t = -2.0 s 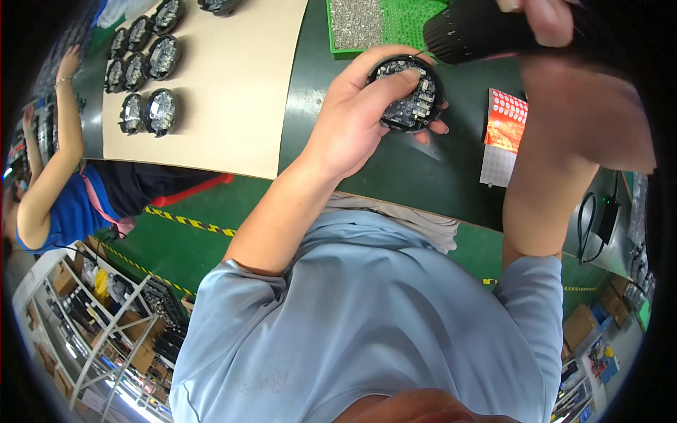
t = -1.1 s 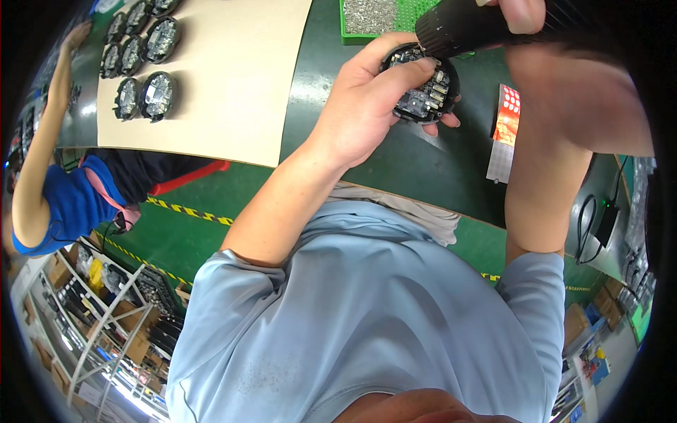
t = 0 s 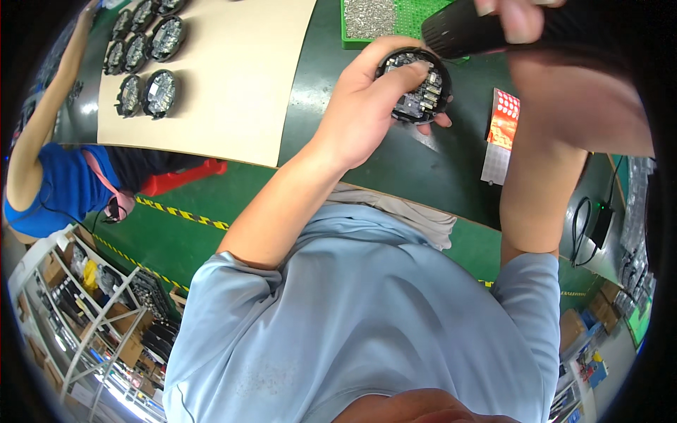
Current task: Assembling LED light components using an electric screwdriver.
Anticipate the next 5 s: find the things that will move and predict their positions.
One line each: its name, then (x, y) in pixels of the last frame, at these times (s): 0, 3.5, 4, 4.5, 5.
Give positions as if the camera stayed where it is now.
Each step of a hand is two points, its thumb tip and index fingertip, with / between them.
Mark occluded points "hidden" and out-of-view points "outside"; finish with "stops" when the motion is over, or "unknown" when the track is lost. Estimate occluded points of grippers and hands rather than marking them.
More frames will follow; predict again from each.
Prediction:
black electric screwdriver: (513, 21) hidden hidden outside outside
round black housing with circuit board: (413, 86) (422, 112) (402, 96) (397, 87) (398, 82)
left hand: (419, 67)/(431, 50) (426, 104)/(424, 51) (405, 76)/(403, 46) (400, 65)/(401, 46) (400, 59)/(404, 42)

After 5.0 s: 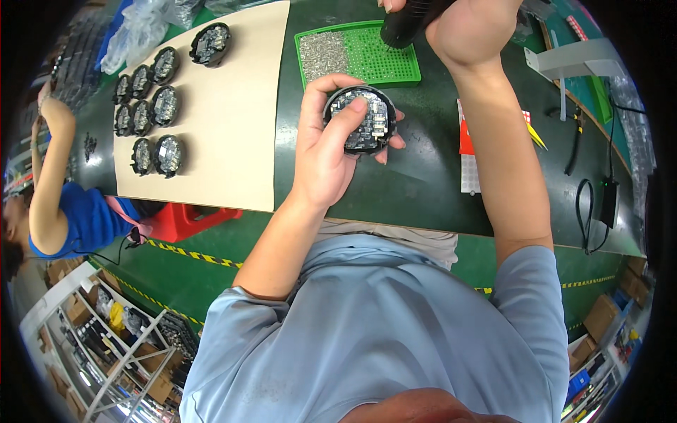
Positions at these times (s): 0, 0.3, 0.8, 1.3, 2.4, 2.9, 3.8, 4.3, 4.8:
round black housing with circuit board: (360, 119) (357, 119) (356, 117) (356, 115) (354, 112) (344, 117) hidden hidden hidden
left hand: (356, 99)/(358, 80) (354, 96)/(357, 78) (352, 95)/(360, 74) (356, 100)/(363, 73) (352, 95)/(361, 69) (346, 104)/(344, 74) unknown

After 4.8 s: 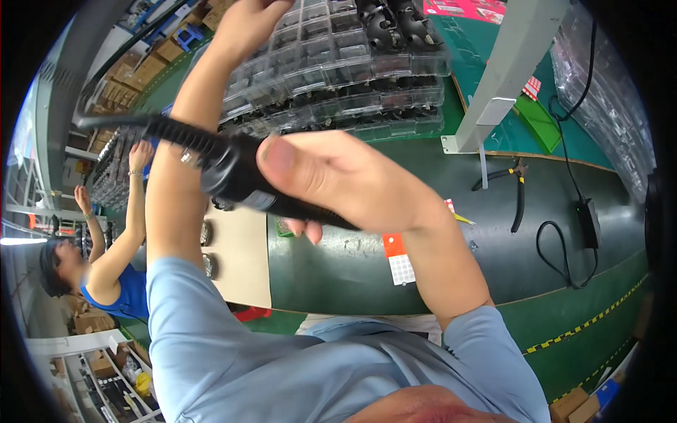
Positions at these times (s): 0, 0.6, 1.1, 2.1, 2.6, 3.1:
black electric screwdriver: (273, 188) (365, 121) (382, 133) hidden hidden hidden
round black housing with circuit board: (208, 265) (207, 266) (205, 267) (304, 286) (300, 287) (302, 310)
left hand: (276, 4)/outside (219, 238)/(209, 229) (222, 268)/(205, 253) (302, 278)/(301, 247) (304, 272)/(327, 268) (313, 308)/(323, 282)
right hand: (262, 140)/(268, 216) (396, 76)/(335, 104) (367, 149)/(372, 106) (325, 275)/(321, 262) (348, 233)/(348, 213) (328, 136)/(334, 130)

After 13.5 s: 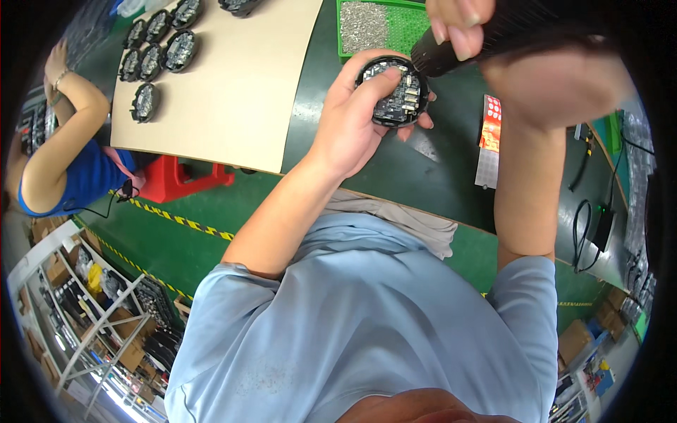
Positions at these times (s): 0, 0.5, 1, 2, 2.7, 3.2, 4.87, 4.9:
black electric screwdriver: hidden hidden (466, 14) (484, 42) (488, 13) hidden hidden hidden
round black housing with circuit board: (394, 92) (393, 95) (395, 94) (392, 87) (382, 85) hidden hidden hidden
left hand: (394, 70)/(406, 61) (397, 73)/(400, 58) (396, 73)/(400, 56) (396, 69)/(404, 44) (383, 68)/(392, 47) (351, 51)/(361, 29) unknown

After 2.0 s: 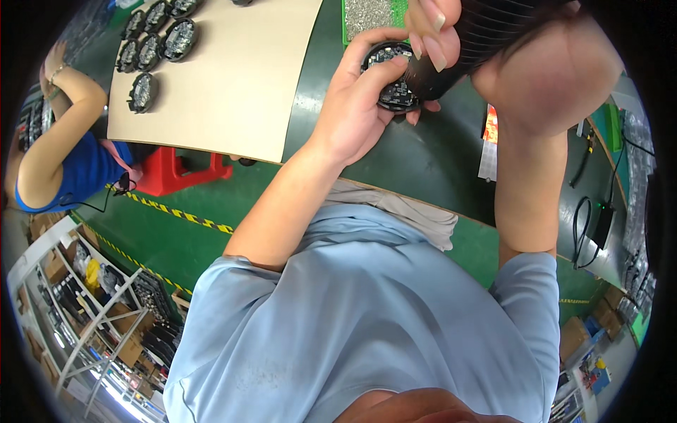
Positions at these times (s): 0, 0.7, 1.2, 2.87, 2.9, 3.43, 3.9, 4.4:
black electric screwdriver: (492, 30) (494, 3) hidden hidden hidden (556, 7) (591, 45) (574, 36)
left hand: (398, 59)/(407, 34) (385, 58)/(394, 37) (354, 39)/(364, 18) unknown

